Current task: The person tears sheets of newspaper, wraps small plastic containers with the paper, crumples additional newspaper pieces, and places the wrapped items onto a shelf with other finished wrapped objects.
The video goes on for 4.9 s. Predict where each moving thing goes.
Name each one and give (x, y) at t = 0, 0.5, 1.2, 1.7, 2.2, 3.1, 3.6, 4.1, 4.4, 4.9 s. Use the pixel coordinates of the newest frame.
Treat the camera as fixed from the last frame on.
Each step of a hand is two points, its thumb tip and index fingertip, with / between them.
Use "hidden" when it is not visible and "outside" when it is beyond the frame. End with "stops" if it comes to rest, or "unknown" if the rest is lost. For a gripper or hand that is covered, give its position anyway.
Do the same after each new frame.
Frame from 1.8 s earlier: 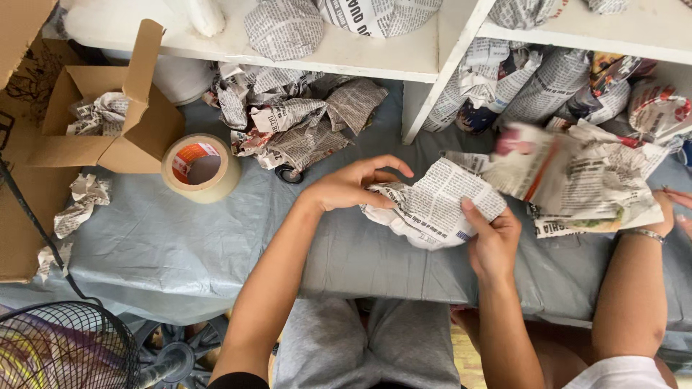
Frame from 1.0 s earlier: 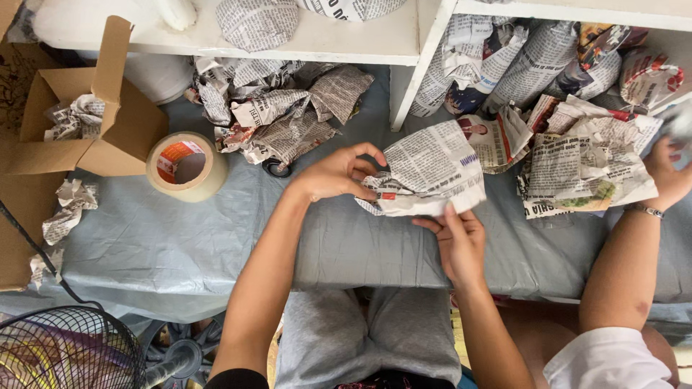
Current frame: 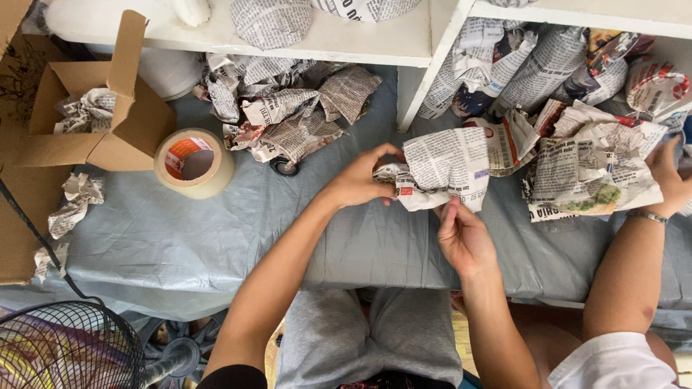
black-and-white newspaper sheet: (438, 171) (425, 153) (368, 86) (361, 83) (361, 83) (361, 83) hidden hidden hidden hidden
newspaper sheet with green and purple photos: (586, 176) (586, 176) (556, 186) (439, 182) (388, 196) (377, 150) (307, 110) (296, 113) (296, 117) (361, 169)
newspaper piece with bold black headline: (557, 213) (557, 213) (557, 213) (557, 213) (557, 213) (457, 171) (446, 183) (365, 117) (349, 98) (372, 93)
newspaper piece with red portrait photo: (506, 143) (506, 143) (506, 143) (506, 143) (506, 143) (484, 132) (457, 143) (360, 98) hidden hidden
heap of crumpled newspaper: (283, 110) (283, 110) (283, 110) (283, 110) (283, 110) (283, 110) (220, 101) (209, 102) (204, 98) (221, 100)
left hand: (399, 194)/(408, 162) (371, 170)/(382, 145) (356, 128)/(357, 106) (400, 169)/(405, 170) (384, 191)/(392, 184) (367, 136)/(385, 117) (302, 98)/(279, 80) (288, 92)/(279, 78) (282, 102)/(278, 83) (350, 155)/(358, 148)
right hand: (456, 200)/(449, 194) (440, 186)/(432, 181) (493, 218)/(544, 216) (412, 245)/(416, 238) (540, 212)/(625, 217) (456, 145)/(474, 134) (448, 165)/(455, 146) (381, 114)/(377, 79) (361, 85)/(361, 68) (495, 201)/(510, 142)

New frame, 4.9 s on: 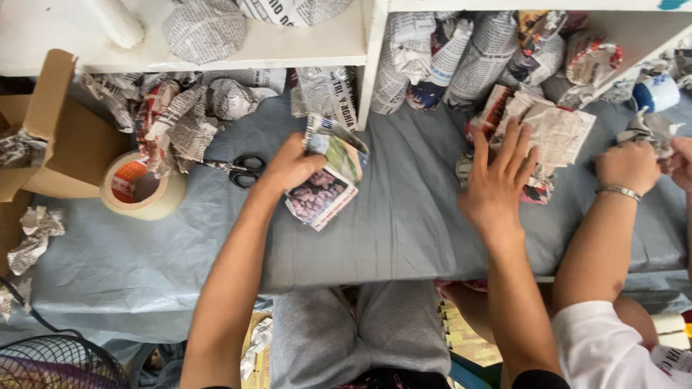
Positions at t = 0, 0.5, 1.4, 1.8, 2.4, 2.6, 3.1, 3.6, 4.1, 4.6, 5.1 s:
newspaper sheet with green and purple photos: (329, 171) (333, 184) (321, 151) (311, 140) (268, 135) (286, 137) (373, 174) (367, 185) (360, 169) (374, 165) (371, 167)
bunch of red, yellow and white newspaper scraps: (532, 140) (527, 128) (519, 120) (442, 128) (329, 94) (316, 93) (304, 99) stops
left hand: (321, 158)/(328, 150) (327, 173)/(340, 159) (310, 145)/(320, 127) (302, 136)/(317, 117) (264, 131)/(279, 114) (281, 138)/(294, 119) (367, 181)/(366, 161) (361, 187)/(357, 183) (324, 164)/(320, 149) (321, 156)/(320, 149) (311, 149)/(314, 135)
right hand: (467, 187)/(472, 128) (480, 141)/(476, 118) (479, 135)/(470, 101) (445, 163)/(429, 137) (316, 111)/(304, 68) (301, 134)/(306, 55) (402, 165)/(412, 142) (373, 218)/(387, 148) (411, 181)/(413, 169) (433, 151)/(420, 142) (428, 160)/(434, 153)

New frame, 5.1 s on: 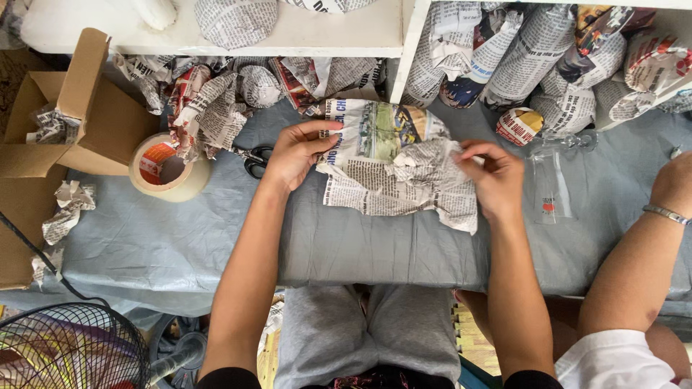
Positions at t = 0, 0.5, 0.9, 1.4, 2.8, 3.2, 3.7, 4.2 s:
newspaper sheet with green and purple photos: (395, 162) (386, 185) (397, 208) (414, 164) (405, 212) (393, 175) (375, 171) (376, 187)
left hand: (334, 140)/(339, 125) (340, 156)/(348, 144) (347, 170)/(357, 161) (333, 163)/(345, 155) (322, 233)/(335, 220) (308, 241)/(331, 202) (315, 247)/(327, 186) (322, 232)/(316, 195)
right hand: (456, 159)/(462, 153) (426, 210)/(411, 191) (422, 232)/(428, 216) (458, 165)/(498, 128) (471, 146)/(490, 129) (457, 147)/(471, 120) (436, 173)/(453, 138) (412, 275)/(395, 248)

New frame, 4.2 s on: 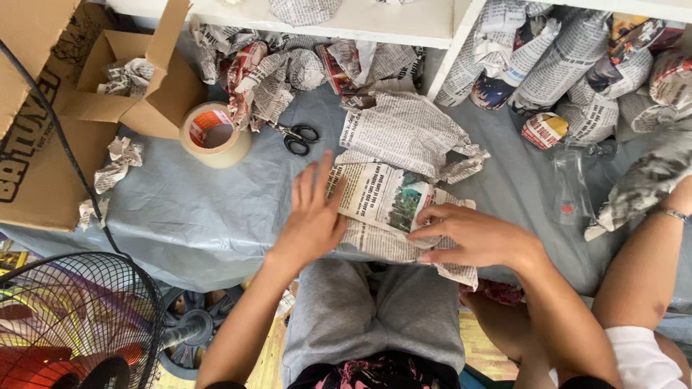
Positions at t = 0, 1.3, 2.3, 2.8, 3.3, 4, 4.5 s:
newspaper sheet with green and purple photos: (398, 178) (386, 162) (395, 179) (394, 180) (394, 178) (398, 177) (399, 175)
small clear cup: hidden hidden (402, 191) (402, 224) stops
left hand: (340, 217)/(339, 181) (402, 203)/(416, 185) (381, 243)/(359, 210) (373, 273)/(385, 216) (358, 246)/(384, 217) stops
right hand: (425, 265)/(410, 239) outside (405, 206)/(427, 177) (405, 252)/(417, 220) (417, 188)/(434, 175) (463, 151)/(473, 134) (460, 127)/(478, 102)

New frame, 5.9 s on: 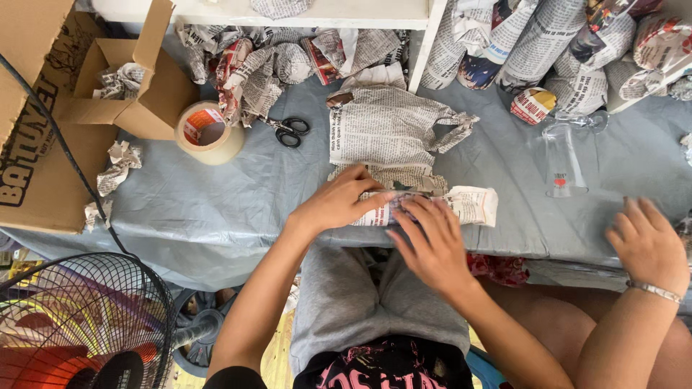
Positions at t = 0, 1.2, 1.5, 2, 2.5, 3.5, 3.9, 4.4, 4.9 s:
newspaper sheet with green and purple photos: (395, 162) (390, 157) (387, 162) (395, 177) (399, 185) (381, 195) (363, 225) (357, 241) (354, 251)
left hand: (387, 200)/(380, 193) (396, 194)/(381, 183) (392, 185)/(379, 184) (403, 180)/(388, 181) (412, 175)/(394, 179) (391, 260)/(380, 230) (377, 247)/(379, 232) (367, 256)/(366, 234) (369, 275)/(376, 244)
right hand: (389, 232)/(398, 205) (392, 214)/(400, 173) (389, 225)/(399, 183) (389, 226)/(404, 185) (393, 220)/(411, 182) (390, 226)/(415, 197) (381, 266)/(404, 233) (387, 302)/(422, 233) (394, 304)/(390, 291)

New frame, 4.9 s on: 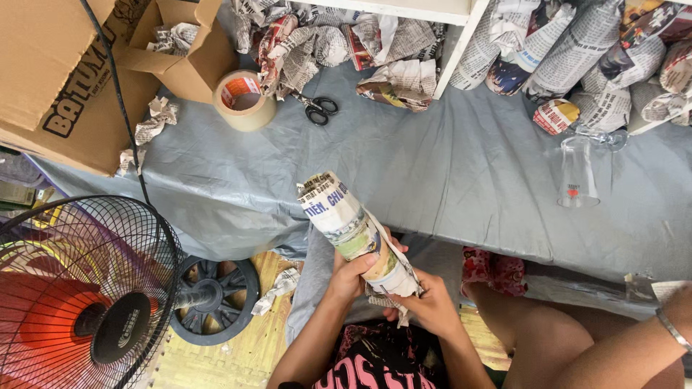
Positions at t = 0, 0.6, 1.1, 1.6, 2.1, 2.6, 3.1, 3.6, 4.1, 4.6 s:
newspaper sheet with green and purple photos: (360, 238) (383, 264) (387, 272) (394, 278) (390, 267) (392, 264) (391, 264) (363, 240) (386, 249) (378, 249)
left hand: (372, 261)/(382, 234) (394, 312)/(402, 258) (403, 308)/(397, 246) (405, 298)/(400, 252) (402, 281)/(395, 240) (395, 277)/(387, 230) (398, 274)/(393, 239) (314, 219)/(318, 189) (378, 252)/(355, 206) (411, 260)/(371, 219)
right hand: (391, 294)/(388, 282) (422, 319)/(411, 252) (399, 287)/(409, 279) (375, 296)/(396, 269) (378, 288)/(391, 266) (377, 291)/(381, 281) (354, 300)/(380, 267) (382, 300)/(431, 238) (427, 233)/(413, 236) (428, 229)/(414, 216)

